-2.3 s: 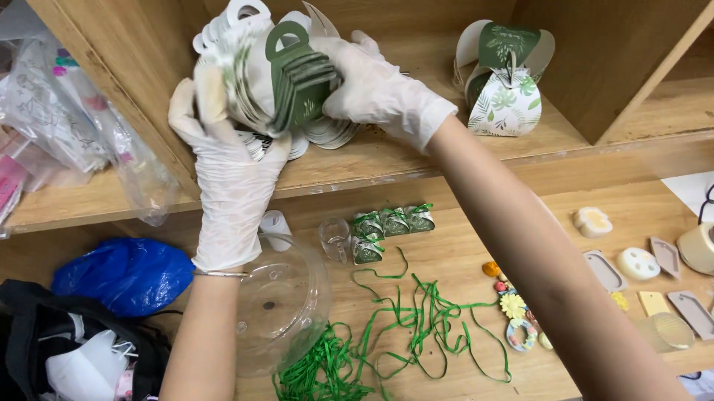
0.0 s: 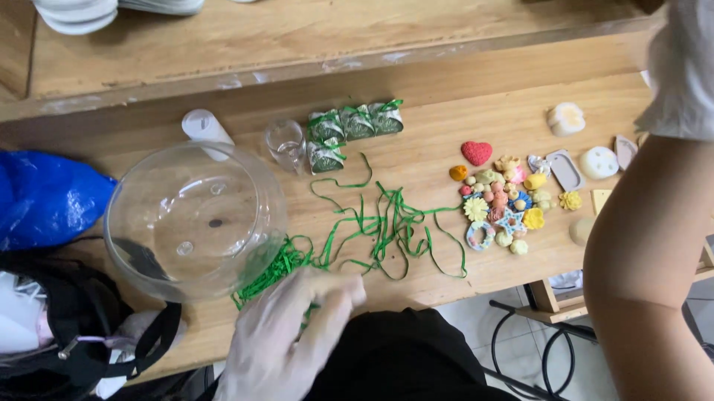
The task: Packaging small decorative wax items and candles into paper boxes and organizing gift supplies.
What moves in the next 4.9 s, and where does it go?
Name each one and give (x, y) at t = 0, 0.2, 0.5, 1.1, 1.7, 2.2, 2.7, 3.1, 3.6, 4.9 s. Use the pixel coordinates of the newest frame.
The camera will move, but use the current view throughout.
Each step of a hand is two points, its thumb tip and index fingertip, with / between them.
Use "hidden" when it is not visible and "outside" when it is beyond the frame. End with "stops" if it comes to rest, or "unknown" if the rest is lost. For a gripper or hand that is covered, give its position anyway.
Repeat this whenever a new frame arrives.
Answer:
bunch of green ribbons: (318, 254) (318, 254) (318, 254) (292, 262) (322, 242) (419, 199) (380, 179) (418, 176) (473, 151) (422, 181)
left hand: (347, 331)/(349, 308) (311, 320)/(286, 288) (287, 309)/(225, 306) (287, 284)/(270, 288) (341, 297)/(330, 280) (339, 183)/(335, 179) (387, 257)/(378, 254) (384, 208)/(373, 161) (437, 239)/(438, 234) (332, 269)/(313, 217)

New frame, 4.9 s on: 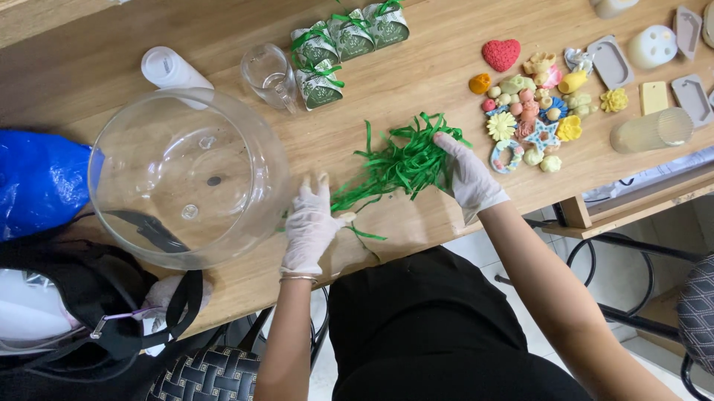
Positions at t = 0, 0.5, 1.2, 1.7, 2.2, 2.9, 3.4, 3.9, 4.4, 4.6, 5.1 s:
bunch of green ribbons: (407, 162) (397, 166) (391, 166) (368, 137) (387, 115) (380, 137) (400, 135) (275, 216) (289, 228) (337, 295) (231, 278)
left hand: (353, 221)/(322, 171) (387, 170)/(368, 153) (376, 166)/(360, 154) (344, 122)/(324, 106) (385, 83)/(409, 101) (325, 163)/(309, 152) (399, 155)/(393, 164) (269, 198)/(300, 190) (304, 234)/(331, 233) (336, 348)/(354, 306) (253, 286)/(290, 267)
right hand: (436, 139)/(423, 139) (432, 152)/(424, 148) (422, 174)/(423, 168) (444, 158)/(443, 157) (448, 123)/(453, 71) (429, 140)/(431, 140) (428, 131)/(417, 107) (375, 171)/(388, 113) (389, 153)/(401, 111) (340, 200)/(368, 130) (358, 188)/(358, 182)

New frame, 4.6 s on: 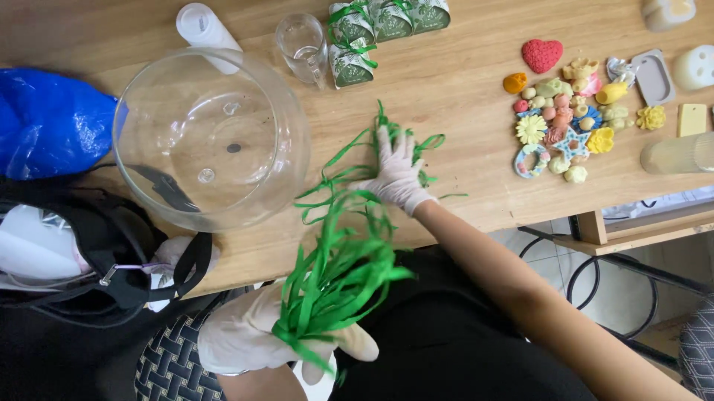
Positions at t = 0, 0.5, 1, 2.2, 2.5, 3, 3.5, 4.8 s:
bunch of green ribbons: (332, 278) (231, 243) (400, 137) (414, 141) (481, 162) (477, 153) (505, 122) hidden
left hand: (323, 330)/(348, 293) (250, 256)/(290, 244) (409, 127)/(428, 111) (422, 126)/(430, 84) (329, 166)/(322, 165) (411, 162)/(404, 160) (500, 220)/(414, 113) unknown
right hand: (350, 190)/(390, 125) (370, 181)/(370, 175) (400, 156)/(440, 81) (404, 143)/(408, 102) (496, 154)/(479, 155) (471, 150)/(464, 119) (508, 97)/(499, 99) unknown

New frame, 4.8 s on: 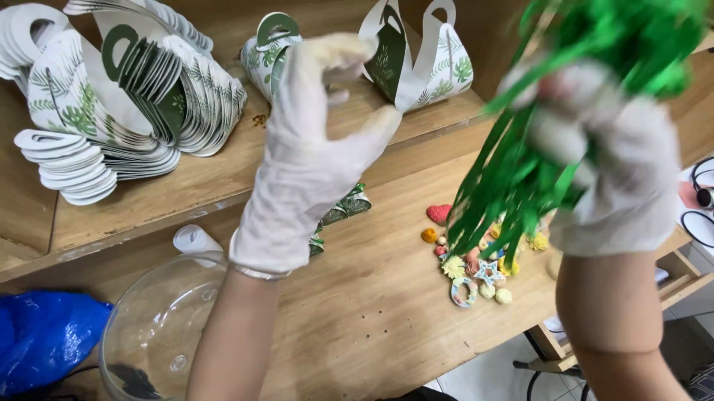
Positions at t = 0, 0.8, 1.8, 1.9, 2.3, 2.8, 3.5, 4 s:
bunch of green ribbons: (569, 95) (404, 69) (449, 96) (449, 96) (449, 96) hidden hidden hidden
open leaf-print paper box: (415, 61) (423, 94) (411, 105) (415, 101) (440, 116) hidden hidden hidden
wooden drawer: (608, 312) (608, 312) (608, 312) (608, 312) (608, 312) (608, 312) outside hidden
left hand: (394, 116)/(358, 50) (357, 76)/(353, 59) (401, 98)/(407, 83) (394, 102)/(410, 80) (383, 84)/(384, 74) (532, 374)/(527, 355) (592, 382)/(592, 382) (597, 349)/(596, 351)
right hand: (567, 83)/(547, 83) (411, 103)/(413, 67) unknown

